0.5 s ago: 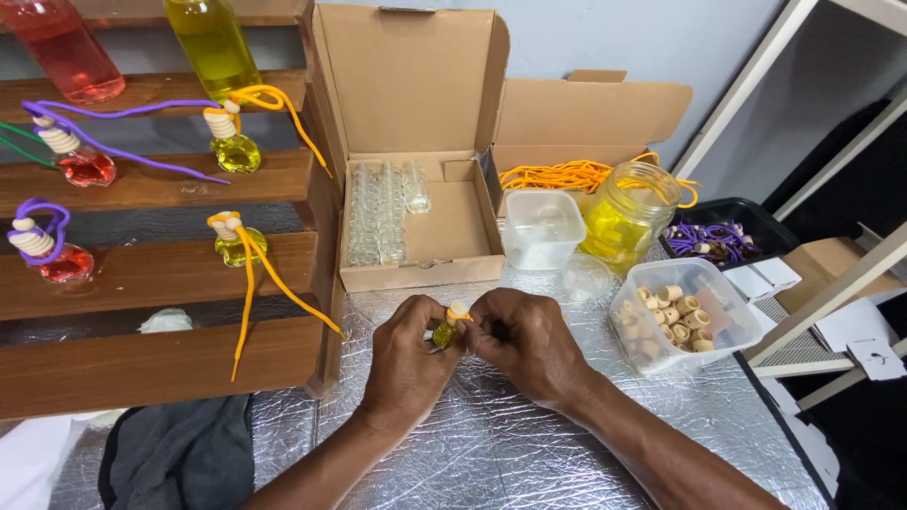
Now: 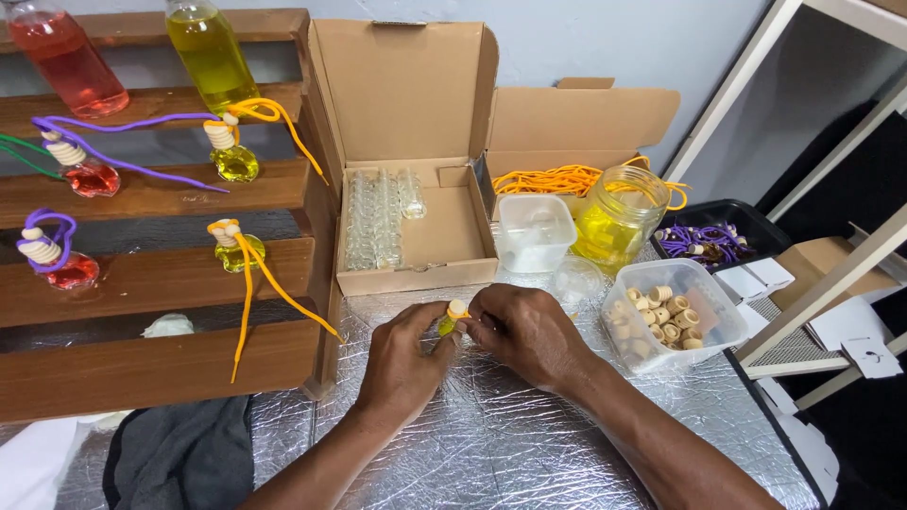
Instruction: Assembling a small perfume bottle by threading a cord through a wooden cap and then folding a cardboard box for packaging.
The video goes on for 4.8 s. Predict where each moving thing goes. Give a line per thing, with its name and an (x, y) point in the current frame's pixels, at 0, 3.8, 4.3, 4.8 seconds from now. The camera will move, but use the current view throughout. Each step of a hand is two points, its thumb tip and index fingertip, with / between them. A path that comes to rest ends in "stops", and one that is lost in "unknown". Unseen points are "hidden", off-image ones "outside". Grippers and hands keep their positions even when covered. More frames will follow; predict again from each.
small folding cardboard box: hidden hidden (327, 419) (429, 434)
right hand: (466, 321)/(484, 329) (492, 288)/(483, 287) (433, 376)/(418, 338) (448, 356)/(463, 342)

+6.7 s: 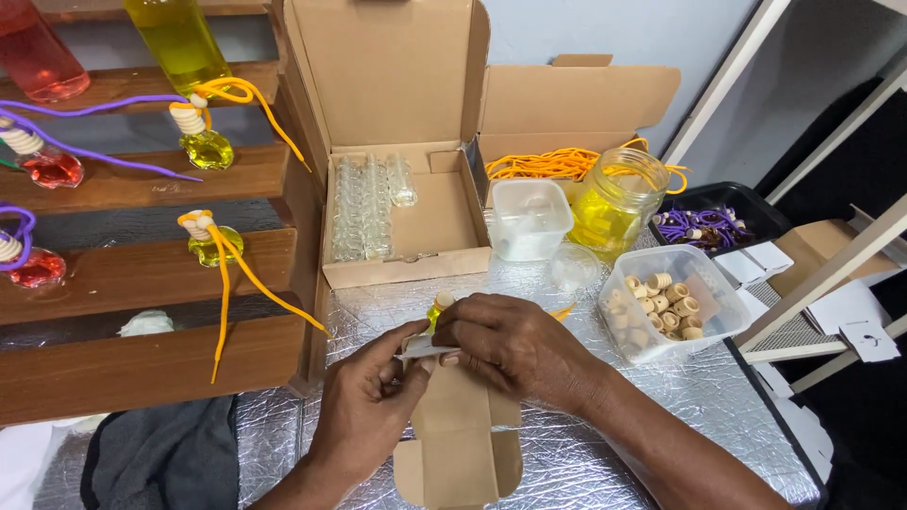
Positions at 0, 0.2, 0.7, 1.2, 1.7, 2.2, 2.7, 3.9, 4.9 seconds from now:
small yellow perfume bottle with wooden cap and orange cord: (438, 309) (438, 309) (438, 309) (438, 309) (438, 309) (438, 309) (438, 309) (497, 276) (493, 271)
small folding cardboard box: (456, 418) (448, 425) (447, 423) (458, 413) (451, 409) (463, 400) (477, 408) (433, 387) (428, 388)
left hand: (430, 367)/(430, 324) (410, 361)/(425, 339) (405, 347)/(423, 352) (412, 343)/(427, 314) (412, 343)/(422, 306) (423, 354)/(426, 330) (439, 368)/(438, 336) (390, 331)/(387, 312) (384, 325)/(392, 325)
right hand: (448, 355)/(438, 346) (455, 348)/(426, 317) (441, 360)/(418, 316) (441, 347)/(427, 319) (449, 333)/(423, 305) (468, 294)/(485, 324) (469, 293)/(495, 327) (498, 295)/(505, 252) (449, 316)/(445, 319)

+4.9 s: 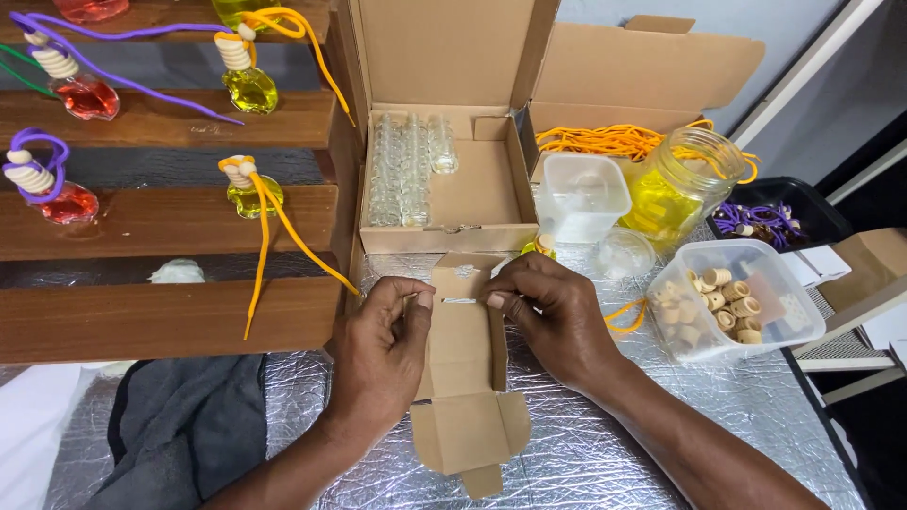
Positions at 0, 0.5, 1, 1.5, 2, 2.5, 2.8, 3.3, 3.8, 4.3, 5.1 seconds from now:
small yellow perfume bottle with wooden cap and orange cord: (539, 249) (539, 249) (539, 249) (539, 249) (539, 249) (539, 249) (539, 249) (539, 249) (539, 261) (542, 243) (475, 353)
small folding cardboard box: (465, 368) (452, 367) (458, 360) (456, 369) (461, 374) (474, 383) (477, 385) (487, 361) (490, 361) (493, 359) (493, 397)
left hand: (423, 298)/(430, 299) (418, 294)/(435, 291) (435, 303)/(439, 264) (436, 299)/(429, 271) (433, 300)/(434, 283) (435, 299)/(454, 281) (445, 307)/(455, 294) (431, 296)/(447, 279) (434, 300)/(441, 276) (438, 300)/(446, 279) (461, 322)/(468, 294)
right hand: (492, 295)/(487, 298) (489, 298)/(481, 297) (495, 291)/(493, 283) (488, 295)/(470, 278) (481, 306)/(474, 279) (498, 303)/(486, 303) (490, 298)/(487, 281) (511, 280)/(498, 230) (542, 252)/(543, 232) (545, 247)/(555, 218) (473, 327)/(480, 334)

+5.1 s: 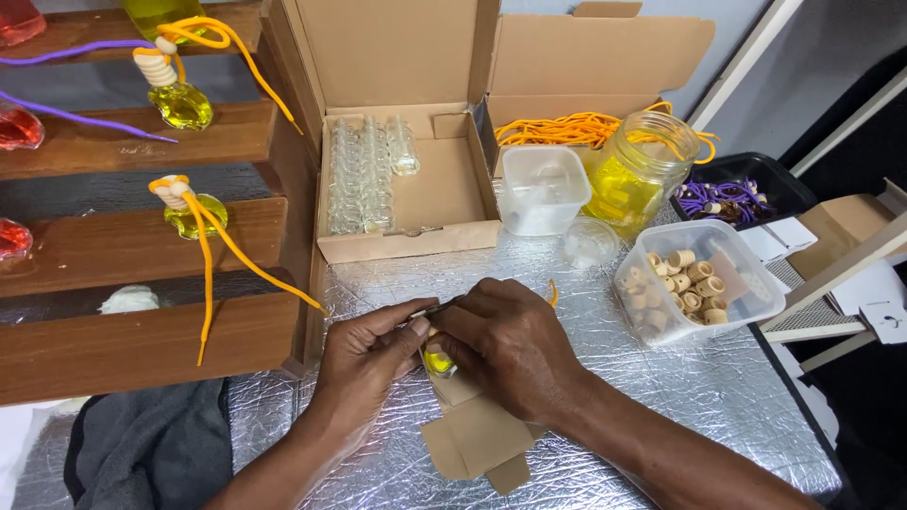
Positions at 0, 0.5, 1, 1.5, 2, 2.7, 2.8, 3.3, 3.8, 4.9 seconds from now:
small yellow perfume bottle with wooden cap and orange cord: (441, 358) (445, 354) (420, 334) (426, 337) (424, 334) (417, 326) (421, 331) (431, 333) (428, 336) (429, 348)
small folding cardboard box: (465, 401) (467, 398) (459, 372) (460, 380) (457, 391) (459, 362) (461, 365) (464, 380) (463, 384) (462, 391)
left hand: (427, 327)/(434, 298) (431, 330)/(429, 297) (409, 308)/(406, 282) (410, 312)/(410, 287) (413, 309)/(413, 289) (404, 307)/(397, 282) (410, 307)/(401, 284) (414, 311)/(408, 291) (418, 312)/(414, 292) (429, 319)/(424, 300)
right hand: (437, 332)/(443, 339) (444, 330)/(428, 321) (477, 353)/(436, 311) (450, 352)/(424, 313) (442, 359)/(405, 301) (507, 302)/(510, 307) (497, 296)/(488, 289) (452, 318)/(448, 314) (456, 343)/(424, 318) (436, 337)/(428, 335)

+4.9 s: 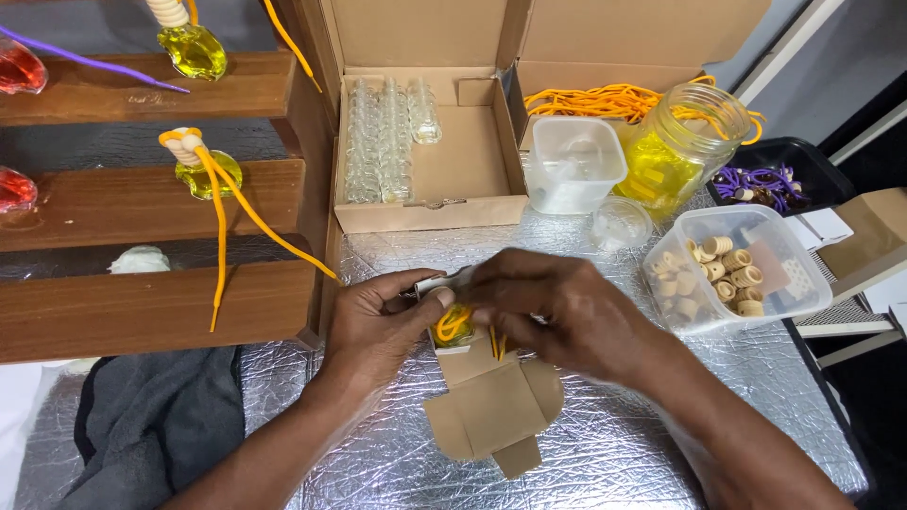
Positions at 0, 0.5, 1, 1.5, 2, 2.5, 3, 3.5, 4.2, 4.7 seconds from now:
right hand: (465, 316)/(456, 313) (511, 333)/(485, 329) (502, 335)/(480, 325) (501, 343)/(478, 332) (476, 339)/(474, 328) (493, 341)/(481, 325) (469, 348)/(475, 337) (485, 309)/(489, 299) (471, 316)/(458, 304) (514, 315)/(497, 312)

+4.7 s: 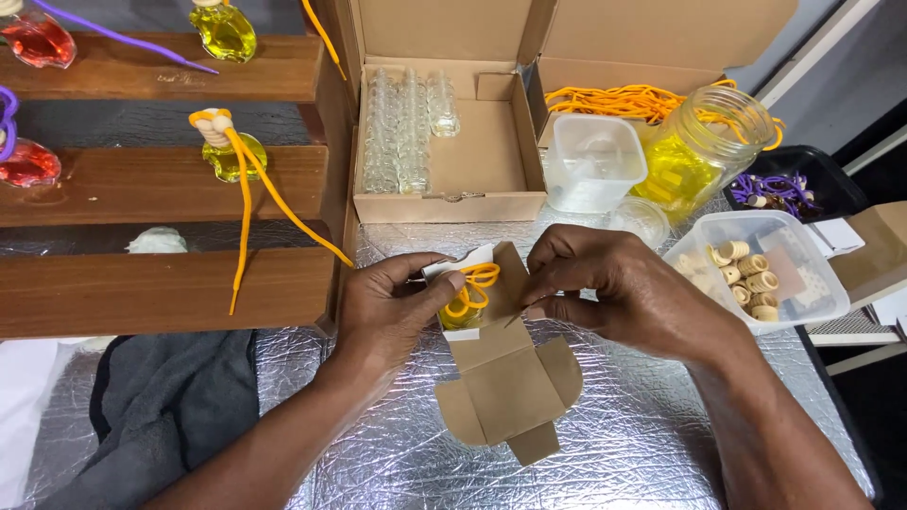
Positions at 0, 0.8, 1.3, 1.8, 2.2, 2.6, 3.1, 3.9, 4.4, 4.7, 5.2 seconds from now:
small yellow perfume bottle with wooden cap and orange cord: (461, 303) (454, 307) (455, 310) (462, 320) (470, 322) (465, 317) (466, 316) (450, 306) (462, 288) (470, 293) (466, 286)
small folding cardboard box: (495, 354) (486, 348) (486, 357) (488, 357) (493, 359) (491, 355) (484, 358) (478, 344) (489, 340) (496, 333) (495, 326)
left hand: (462, 279)/(452, 256) (448, 272)/(447, 254) (450, 277)/(449, 260) (462, 288)/(465, 264) (471, 295)/(475, 262) (459, 283)/(466, 268) (458, 277)/(467, 268) (434, 258)/(454, 260) (481, 300)/(470, 258) (486, 348)/(471, 235) (477, 319)/(479, 265)
right hand: (531, 311)/(513, 307) (492, 310)/(481, 231) (486, 319)/(469, 221) (505, 262)/(483, 243) (504, 275)/(490, 245) (516, 266)/(492, 252) (514, 265)/(503, 265) (493, 337)/(472, 232) (488, 307)/(467, 243) (496, 299)/(476, 243) (500, 287)/(505, 264)

